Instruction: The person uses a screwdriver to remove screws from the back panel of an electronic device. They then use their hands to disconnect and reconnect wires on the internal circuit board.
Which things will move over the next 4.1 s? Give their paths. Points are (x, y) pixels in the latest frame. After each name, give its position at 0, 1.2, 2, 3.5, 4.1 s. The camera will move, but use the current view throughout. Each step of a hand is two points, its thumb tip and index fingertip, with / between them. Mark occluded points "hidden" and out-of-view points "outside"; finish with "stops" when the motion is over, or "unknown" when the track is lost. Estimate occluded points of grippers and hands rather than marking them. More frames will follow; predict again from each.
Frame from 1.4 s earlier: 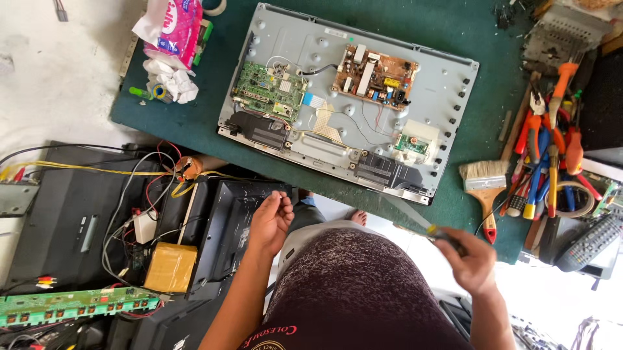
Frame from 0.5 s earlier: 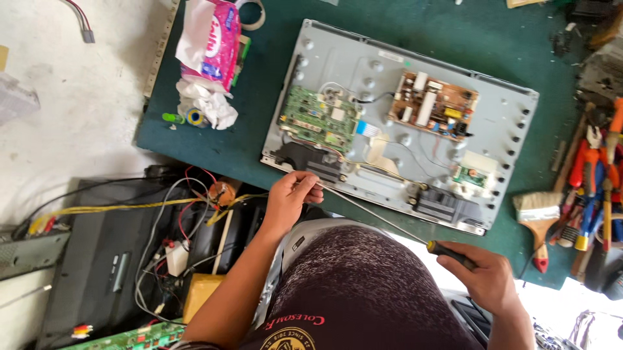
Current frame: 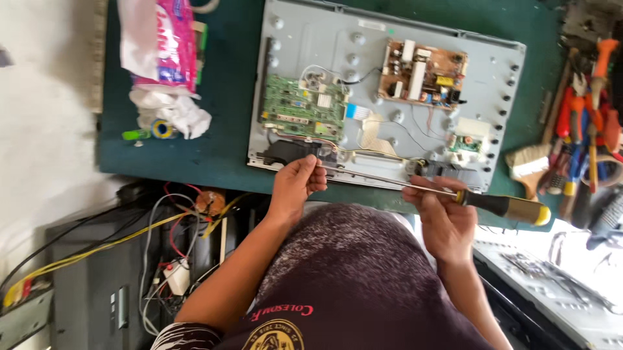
long screwdriver with yellow and black handle: (456, 196) (430, 95) (446, 107) (389, 144) (389, 138)
left hand: (311, 159)/(320, 165) (266, 111)/(262, 96) (269, 122)/(261, 102) stops
right hand: (428, 197)/(435, 182) (392, 94)/(392, 92) (410, 107)/(414, 102) (351, 141)/(360, 130) (363, 136)/(364, 132)

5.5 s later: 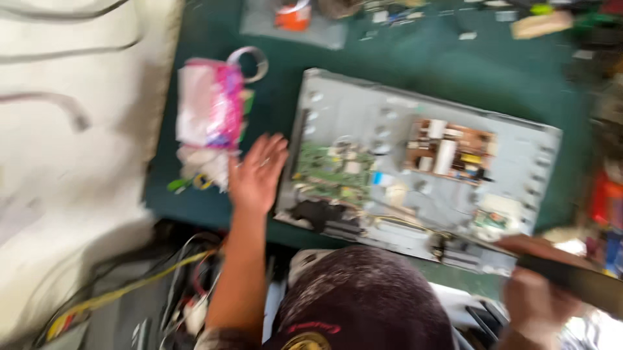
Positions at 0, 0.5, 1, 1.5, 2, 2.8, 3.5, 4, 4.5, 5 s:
long screwdriver with yellow and black handle: (526, 261) (532, 245) (517, 233) (522, 250) (532, 255) (534, 281) (489, 270) (480, 280) (476, 262) (399, 141)
crumpled white tissue: (209, 165) (209, 165) (209, 165) (212, 158) (187, 151) (191, 176) stops
left hand: (233, 154)/(269, 139) (268, 153)/(276, 141) (225, 197)/(224, 192) (212, 164)/(207, 163) (187, 160)/(169, 141) (228, 186)/(228, 187) (325, 225)/(328, 220) (324, 224)/(327, 222) (321, 204)/(322, 203) (304, 164)/(302, 150)
right hand: (514, 262)/(510, 246) (579, 261)/(564, 244) (556, 257)/(563, 239) (568, 270)/(554, 249) (572, 291)/(582, 257) (550, 298)/(549, 275) (505, 282)/(501, 259) (491, 297)/(498, 270) (416, 242)/(420, 238) (359, 145)/(363, 143)

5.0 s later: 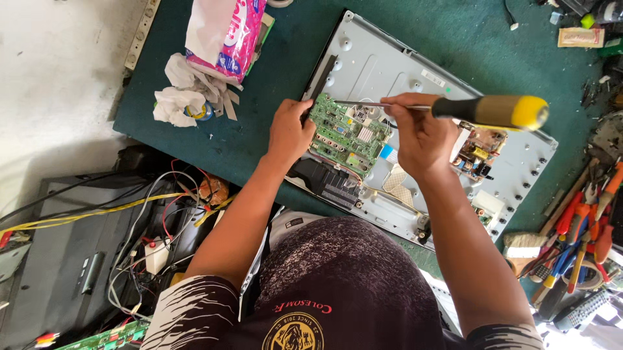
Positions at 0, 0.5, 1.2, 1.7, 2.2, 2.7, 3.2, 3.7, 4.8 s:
long screwdriver with yellow and black handle: (443, 108) (397, 86) (381, 73) (383, 67) (375, 55) (372, 60) (505, 212) (513, 253) (513, 250)
crumpled white tissue: (177, 103) (177, 103) (177, 103) (177, 103) (177, 103) (177, 103) (177, 103) (177, 103) (195, 102)
left hand: (308, 118)/(309, 102) (310, 119)/(309, 102) (309, 120)/(309, 99) (308, 121)/(309, 99) (310, 121)/(309, 99) (302, 117)/(300, 100) (203, 150)/(203, 145) (216, 127)/(215, 118) (205, 117)/(187, 95)
right hand: (396, 104)/(401, 103) (355, 93)/(363, 88) (343, 80)/(356, 73) (350, 75)/(356, 72) (358, 74)/(365, 30) (360, 75)/(372, 49) (529, 228)/(517, 206) (523, 266)/(532, 248) (529, 265)/(530, 253)

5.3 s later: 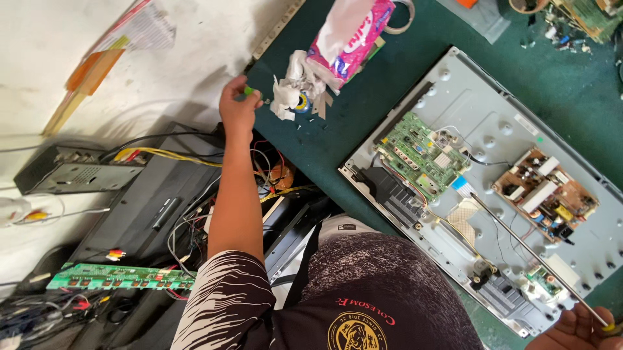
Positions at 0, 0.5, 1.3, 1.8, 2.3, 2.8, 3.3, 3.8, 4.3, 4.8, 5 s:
long screwdriver with yellow and black handle: (574, 296) (608, 324) outside outside (609, 309) (555, 294) (548, 300) (615, 228) (605, 215) (595, 198) (583, 184)
small green bottle: (252, 92) (273, 116) (270, 121) stops
left hand: (255, 91)/(245, 78) (278, 120)/(274, 108) (511, 87)/(520, 80) (519, 50)/(511, 53) (498, 152)/(484, 163) (386, 183)/(391, 182) (384, 198)/(386, 202) (378, 161)/(374, 146) stops
right hand: (612, 343)/(608, 314) outside outside outside (619, 325)/outside (566, 311)/(573, 294) (496, 269)/(506, 268) (570, 205)/(585, 211) (566, 193)/(574, 197) (558, 185)/(559, 184) (548, 173)/(559, 175)

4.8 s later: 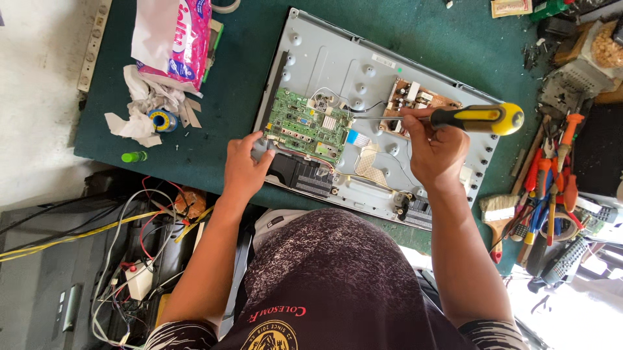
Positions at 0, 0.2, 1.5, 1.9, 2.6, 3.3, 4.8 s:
long screwdriver with yellow and black handle: (438, 117) (426, 107) (430, 101) (431, 93) (428, 95) (438, 95) (436, 89)
left hand: (269, 152)/(258, 135) (269, 151)/(258, 134) (271, 154)/(260, 137) (270, 151)/(258, 135) (358, 155)/(371, 138) (354, 146)/(358, 141) (345, 122)/(344, 113)
right hand: (410, 116)/(410, 114) (399, 109)/(408, 107) (408, 103)/(421, 79) (425, 99)/(428, 84) (418, 96)/(429, 80) (429, 99)/(445, 79) (411, 96)/(415, 86)

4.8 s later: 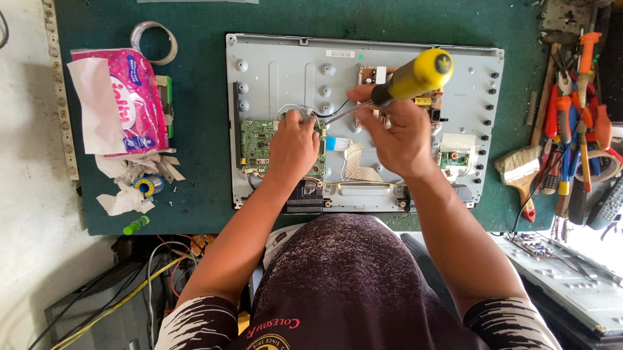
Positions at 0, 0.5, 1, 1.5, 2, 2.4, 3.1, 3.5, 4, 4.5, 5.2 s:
long screwdriver with yellow and black handle: (382, 94) (384, 106) (382, 108) (379, 108) (376, 107) (378, 104) (381, 116) (374, 118) (368, 114) (372, 112) (363, 119)
left hand: (315, 134)/(312, 124) (311, 126)/(310, 123) (311, 129)/(312, 123) (336, 151)/(328, 136) (330, 141)/(324, 142) (333, 143)/(329, 146) (330, 146)/(326, 146) (330, 147)/(327, 143) (335, 149)/(332, 142) (297, 156)/(295, 148) (241, 155)/(239, 143)
right hand: (356, 109)/(358, 99) (364, 114)/(363, 103) (359, 116)/(362, 104) (356, 115)/(361, 105) (360, 116)/(361, 107) (358, 115)/(360, 104) (349, 118)/(365, 110) (347, 121)/(355, 110) (344, 121)/(349, 112) (357, 129)/(364, 104) (346, 129)/(359, 114)

